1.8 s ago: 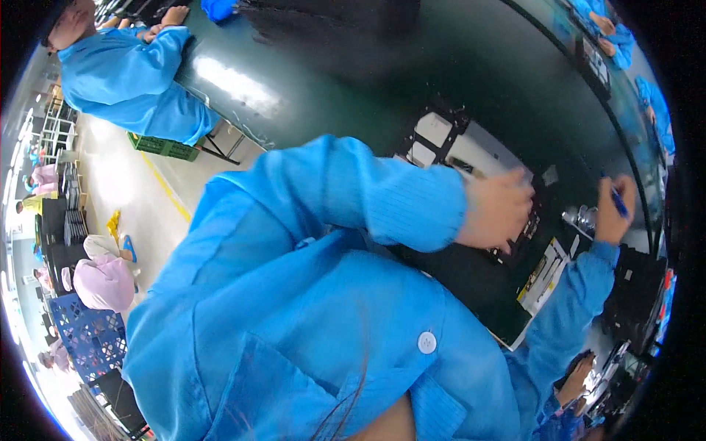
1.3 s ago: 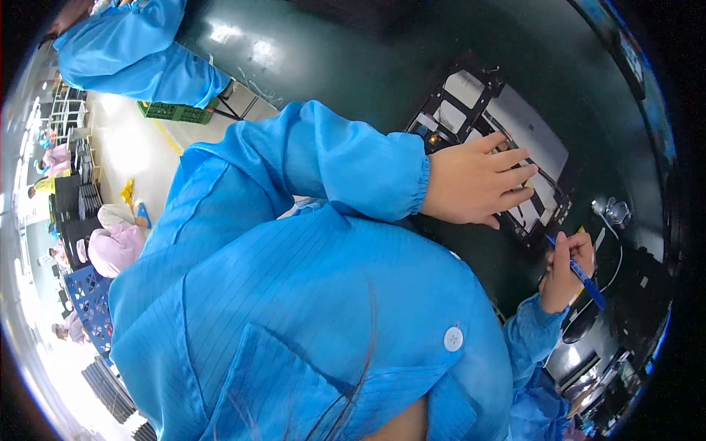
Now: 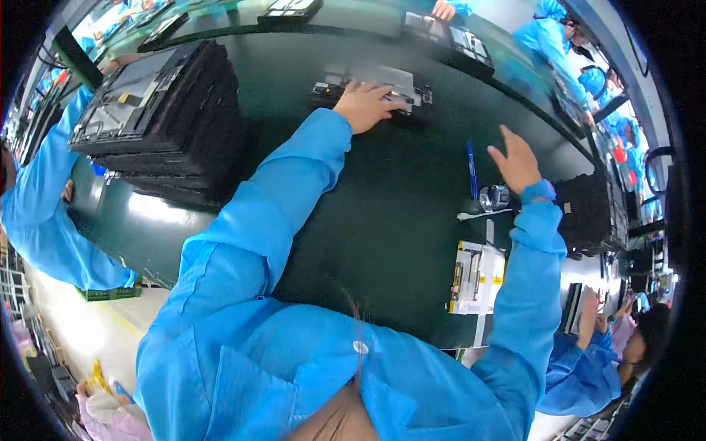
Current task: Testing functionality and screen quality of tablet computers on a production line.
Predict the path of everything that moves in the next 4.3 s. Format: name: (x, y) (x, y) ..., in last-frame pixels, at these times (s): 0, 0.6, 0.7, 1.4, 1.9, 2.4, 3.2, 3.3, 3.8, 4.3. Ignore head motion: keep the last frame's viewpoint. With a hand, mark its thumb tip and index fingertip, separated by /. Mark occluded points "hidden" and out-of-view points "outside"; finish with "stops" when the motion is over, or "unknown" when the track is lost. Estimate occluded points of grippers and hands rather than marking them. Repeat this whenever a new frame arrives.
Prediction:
tablet with exposed internals: (373, 90) (271, 80) stops
black touchscreen tablet with open back: (135, 94) (135, 94) (135, 94) (153, 75) (366, 179) (379, 257) (377, 287) (378, 283) (406, 302) (366, 246)
metal tweezers: (490, 232) hidden hidden hidden hidden hidden hidden hidden (498, 285) (486, 265)
left hand: (388, 116)/(405, 106) (160, 74)/(169, 25) (84, 81)/(84, 58) (63, 107)/(83, 101) (214, 138)/(246, 131) (296, 238)/(303, 232) (306, 309)/(316, 301) (312, 313)/(320, 304) (317, 300)/(328, 289) (313, 236)/(318, 227)
right hand: (494, 151)/(503, 134) (421, 96)/(450, 73) (361, 67)/(390, 51) (209, 39)/(219, 45) (494, 199)/(472, 187) (464, 266)/(468, 248) (431, 310)/(447, 244) (421, 321)/(425, 257) (492, 283)/(488, 264) (469, 246)/(472, 243)

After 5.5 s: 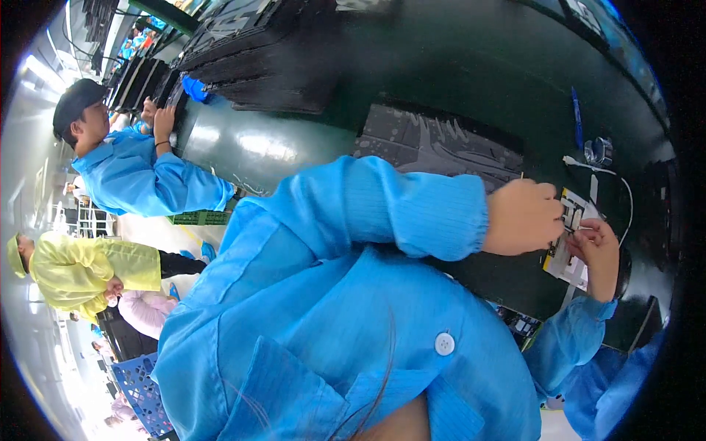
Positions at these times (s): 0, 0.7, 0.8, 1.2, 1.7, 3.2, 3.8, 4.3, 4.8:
metal tweezers: (585, 228) (581, 223) (581, 223) (579, 230) (579, 234) (581, 210) (577, 216) (576, 215) (579, 202)
left hand: (541, 250)/(542, 230) (546, 230)/(541, 225) (546, 230)/(541, 225) (549, 233)/(546, 227) (552, 238)/(550, 232) (561, 231)/(559, 222) (552, 227)/(549, 218) (551, 226)/(548, 220) (554, 227)/(555, 213)
right hand: (580, 233)/(581, 225) (575, 225)/(574, 219) (574, 225)/(573, 219) (568, 232)/(572, 224) (567, 238)/(574, 231) (579, 221)/(578, 209) (581, 221)/(577, 212) stops

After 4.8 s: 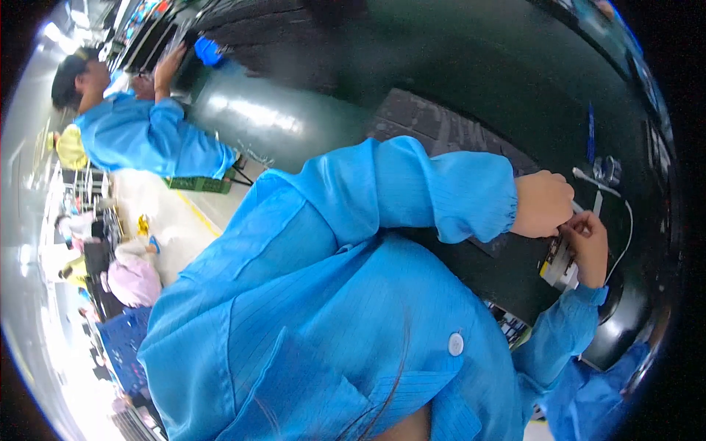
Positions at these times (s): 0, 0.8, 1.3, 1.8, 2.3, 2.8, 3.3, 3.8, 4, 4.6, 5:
black touchscreen tablet with open back: (452, 141) (452, 174) (466, 169) (489, 136) (490, 125) (480, 107) (493, 128) (491, 126) (479, 128) (452, 130) (446, 132)
metal tweezers: (578, 209) (592, 220) (592, 221) hidden hidden hidden hidden hidden hidden hidden hidden
clear protective film: (452, 141) (452, 174) (466, 169) (489, 136) (490, 125) (480, 107) (493, 128) (491, 126) (479, 128) (452, 130) (443, 122)
left hand: (549, 227)/(552, 213) (382, 112)/(386, 96) (413, 68)/(432, 93) (415, 53)/(443, 72) (450, 60)/(467, 74) (437, 56)/(460, 71) (415, 48)/(439, 68) (420, 45)/(452, 68) (410, 45)/(446, 67) (393, 51)/(428, 73) (385, 54)/(420, 68)
right hand: (567, 229)/(573, 221) (600, 223)/(599, 221) (600, 225)/(599, 222) (550, 214)/(563, 200) (458, 213)/(482, 177) (459, 208)/(461, 192) (462, 183)/(465, 183) (449, 165)/(452, 166) (452, 84)/(449, 73) (418, 45)/(417, 25) (411, 53)/(403, 38)

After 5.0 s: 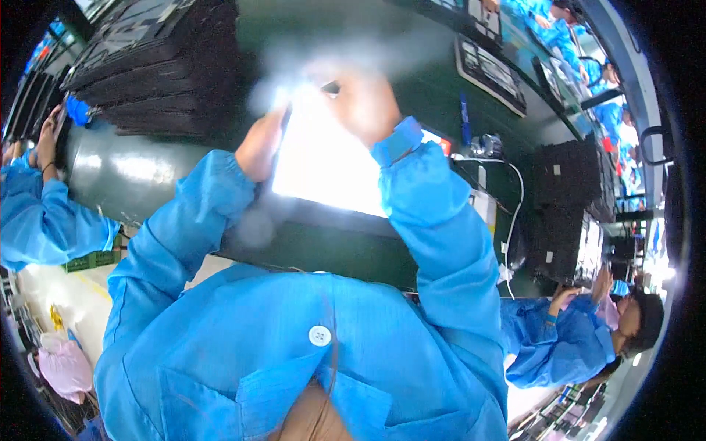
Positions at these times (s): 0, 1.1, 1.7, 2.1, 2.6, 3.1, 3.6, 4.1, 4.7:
black touchscreen tablet with open back: (342, 160) (357, 157) (345, 155) (342, 156) (341, 159) (356, 163) (369, 166) (367, 160) (371, 159)
clear protective film: (342, 154) (367, 168) (393, 151) (340, 187) (344, 162) (428, 188) (447, 190) (373, 160) (371, 159)
left hand: (279, 93)/(314, 101) (278, 87)/(312, 101) (278, 90)/(301, 102) (267, 86)/(289, 97) (313, 136)/(308, 100) (335, 121)/(310, 98) (346, 125)/(323, 97) (308, 88)/(344, 109) (314, 88)/(348, 106)
right hand: (313, 92)/(303, 75) (366, 192)/(357, 169) (475, 95)/(439, 110) (379, 252)/(380, 239) (346, 176)/(355, 156) (538, 187)/(504, 184) (556, 226)/(528, 208) (413, 200)/(407, 174) (439, 203)/(438, 202)

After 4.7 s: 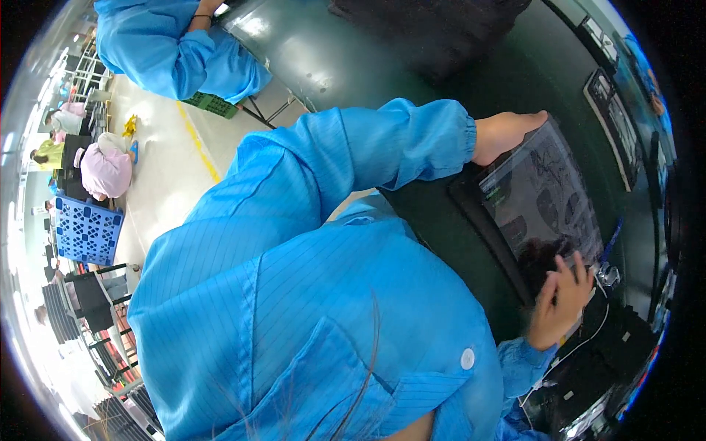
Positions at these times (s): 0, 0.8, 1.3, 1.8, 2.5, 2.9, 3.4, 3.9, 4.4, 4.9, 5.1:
black touchscreen tablet with open back: (541, 201) (548, 214) (538, 207) (536, 203) (531, 202) (535, 200) (538, 202) (540, 203) (540, 204) (539, 205) (535, 201)
clear protective film: (541, 201) (548, 214) (538, 207) (536, 203) (531, 202) (535, 200) (538, 202) (540, 203) (540, 204) (539, 205) (535, 201)
black computer mouse: (567, 363) (567, 363) (567, 363) (567, 363) hidden hidden (558, 370) (553, 375) hidden hidden hidden
left hand: (541, 113)/(550, 146) (551, 119)/(551, 148) (531, 109)/(542, 144) (527, 97)/(535, 131) (522, 92)/(532, 127) (525, 93)/(536, 128) (527, 100)/(537, 134) (531, 100)/(539, 138) (530, 102)/(540, 137) (528, 99)/(539, 133) (524, 96)/(536, 132)
right hand: (560, 274)/(559, 273) (599, 291)/(600, 287) (583, 290)/(590, 280) (565, 282)/(570, 281) (564, 284)/(569, 282) (565, 278)/(571, 276) (573, 359)/(577, 356) (564, 363)/(571, 360) (567, 295)/(578, 284) (556, 279)/(566, 273) (572, 276)/(583, 273)

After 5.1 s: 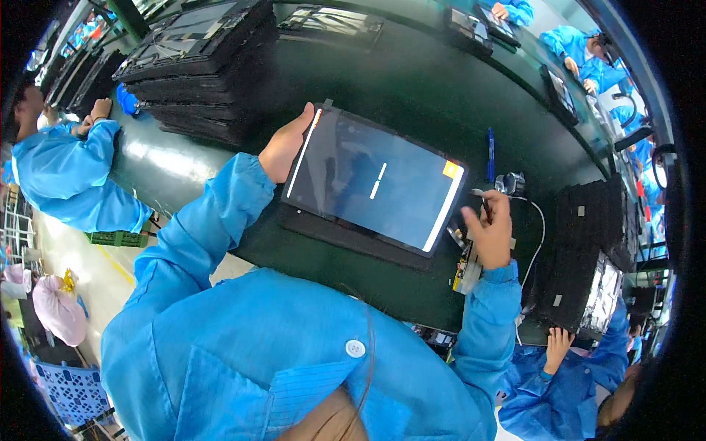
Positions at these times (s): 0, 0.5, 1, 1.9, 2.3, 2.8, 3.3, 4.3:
black computer mouse: hidden (535, 286) (535, 286) (535, 286) (534, 271) (536, 292) hidden hidden
right hand: (467, 212)/(478, 201) (465, 216)/(462, 214) (462, 213)/(458, 213) (456, 216)/(454, 215) (532, 254)/(536, 244) (537, 275)/(542, 264) (435, 236)/(470, 194) (486, 211)/(500, 191)

